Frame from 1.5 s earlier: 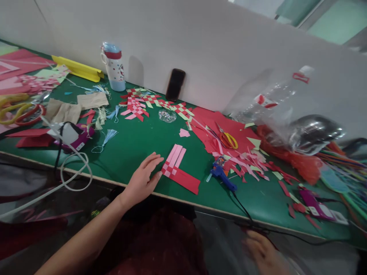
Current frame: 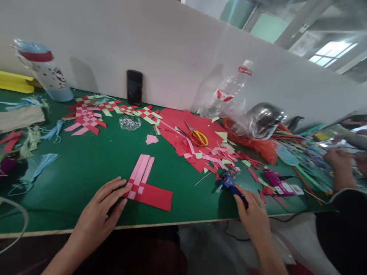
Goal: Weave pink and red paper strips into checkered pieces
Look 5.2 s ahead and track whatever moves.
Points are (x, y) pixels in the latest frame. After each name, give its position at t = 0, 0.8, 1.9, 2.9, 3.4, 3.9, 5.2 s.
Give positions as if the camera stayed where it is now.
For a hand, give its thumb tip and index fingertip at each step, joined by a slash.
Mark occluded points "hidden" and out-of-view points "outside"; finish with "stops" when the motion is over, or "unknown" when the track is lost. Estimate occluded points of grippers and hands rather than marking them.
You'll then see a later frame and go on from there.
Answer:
pink and red woven paper piece: (144, 186) (144, 186) (144, 186) (148, 185) (148, 189) (148, 189) (140, 173)
blue hot glue gun: (232, 187) (233, 187) (230, 183) (229, 181) stops
scissors with yellow and red handles: (195, 136) (195, 136) (195, 136) (210, 129) (222, 123) (203, 150) (163, 142)
left hand: (124, 198)/(131, 188) (132, 199)/(132, 180) (132, 199)/(134, 183) (134, 187)/(126, 181) (133, 188)/(129, 184) (129, 183)/(136, 173) (137, 157)/(139, 142)

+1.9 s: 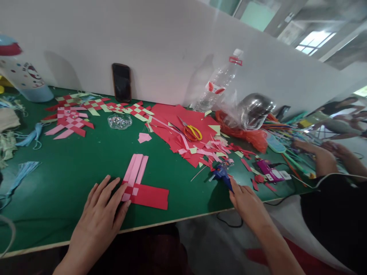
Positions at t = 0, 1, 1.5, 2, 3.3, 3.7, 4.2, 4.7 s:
pink and red woven paper piece: (140, 187) (142, 185) (142, 189) (142, 190) (133, 174) (127, 176) (127, 171) (131, 165)
scissors with yellow and red handles: (189, 131) (203, 122) (213, 116) (195, 145) (164, 144) stops
left hand: (126, 201)/(127, 185) (127, 189)/(119, 184) (126, 190)/(121, 186) (122, 185)/(128, 174) (127, 158)/(129, 142) (127, 155)/(129, 141) (123, 150)/(125, 141) (131, 163)/(129, 145)

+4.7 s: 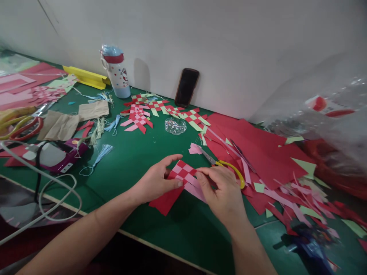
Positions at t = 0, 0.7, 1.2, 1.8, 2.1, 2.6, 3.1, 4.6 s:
pink and red woven paper piece: (181, 182) (188, 190) (188, 168) (191, 160) (189, 173) (184, 175) (181, 178) (173, 165)
left hand: (185, 182)/(181, 158) (189, 194)/(189, 181) (181, 164)/(176, 175) (178, 162)/(182, 166) (183, 169)/(184, 166) (178, 171)/(174, 158) (183, 183)/(178, 156) (177, 169)/(171, 149)
right hand: (199, 174)/(196, 173) (199, 175)/(198, 179) (220, 179)/(225, 168) (193, 174)/(187, 165) (189, 177)/(181, 172) (190, 180)/(191, 185) (192, 184)/(190, 182) (195, 178)/(199, 158)

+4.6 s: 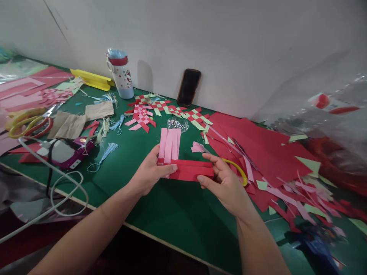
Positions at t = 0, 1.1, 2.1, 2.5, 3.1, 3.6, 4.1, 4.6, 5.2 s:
pink and red woven paper piece: (176, 162) (192, 178) (194, 177) (193, 177) (193, 177) (194, 177) (192, 177) (191, 175) (184, 168)
left hand: (179, 165)/(174, 147) (186, 173)/(178, 150) (186, 174)/(180, 147) (187, 177)/(178, 149) (183, 167)/(178, 149) (186, 175)/(180, 152) (186, 170)/(182, 154) (185, 173)/(180, 153) (181, 168)/(173, 148)
right hand: (198, 174)/(201, 155) (194, 175)/(189, 169) (193, 172)/(187, 168) (191, 172)/(187, 170) (192, 170)/(188, 167) (189, 176)/(186, 170) (192, 172)/(189, 170) (194, 169)/(186, 167) (189, 176)/(189, 179)

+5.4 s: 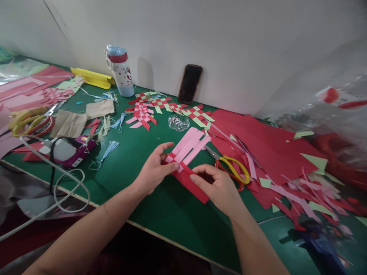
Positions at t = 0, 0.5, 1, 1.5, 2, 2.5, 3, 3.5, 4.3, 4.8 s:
pink and red woven paper piece: (185, 163) (185, 160) (189, 171) (207, 173) (194, 172) (194, 173) (192, 182) (190, 184) (184, 174) (184, 174)
left hand: (181, 163)/(174, 145) (182, 162)/(175, 146) (183, 165)/(177, 151) (173, 147)/(180, 154) (188, 166)/(179, 171) (188, 168)/(178, 175) (187, 168)/(180, 176) (190, 172)/(182, 178) (179, 156)/(174, 166) (181, 158)/(174, 169)
right hand: (191, 175)/(192, 175) (192, 177)/(190, 177) (208, 165)/(211, 148) (206, 170)/(200, 168) (198, 166)/(203, 185) (193, 169)/(188, 177) (191, 169)/(192, 180) (191, 170)/(187, 176) (187, 175)/(192, 182) (186, 176)/(191, 183)

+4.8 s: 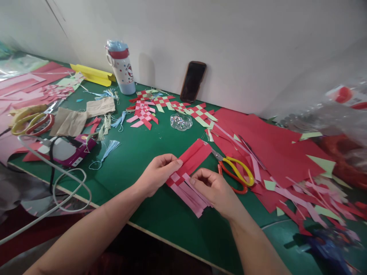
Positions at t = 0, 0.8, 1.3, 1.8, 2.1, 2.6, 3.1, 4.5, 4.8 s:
left hand: (184, 159)/(177, 170) (188, 170)/(184, 160) (193, 179)/(190, 164) (192, 189)/(191, 163) (190, 188)/(192, 163) (192, 177)/(188, 158) (192, 178)/(185, 155) (184, 162)/(182, 152) (181, 159)/(179, 148)
right hand: (189, 178)/(194, 185) (184, 182)/(190, 189) (192, 173)/(188, 172) (195, 171)/(195, 180) (195, 170)/(196, 181) (197, 169)/(197, 175) (193, 171)/(190, 174) (202, 165)/(198, 173) (190, 187)/(185, 183)

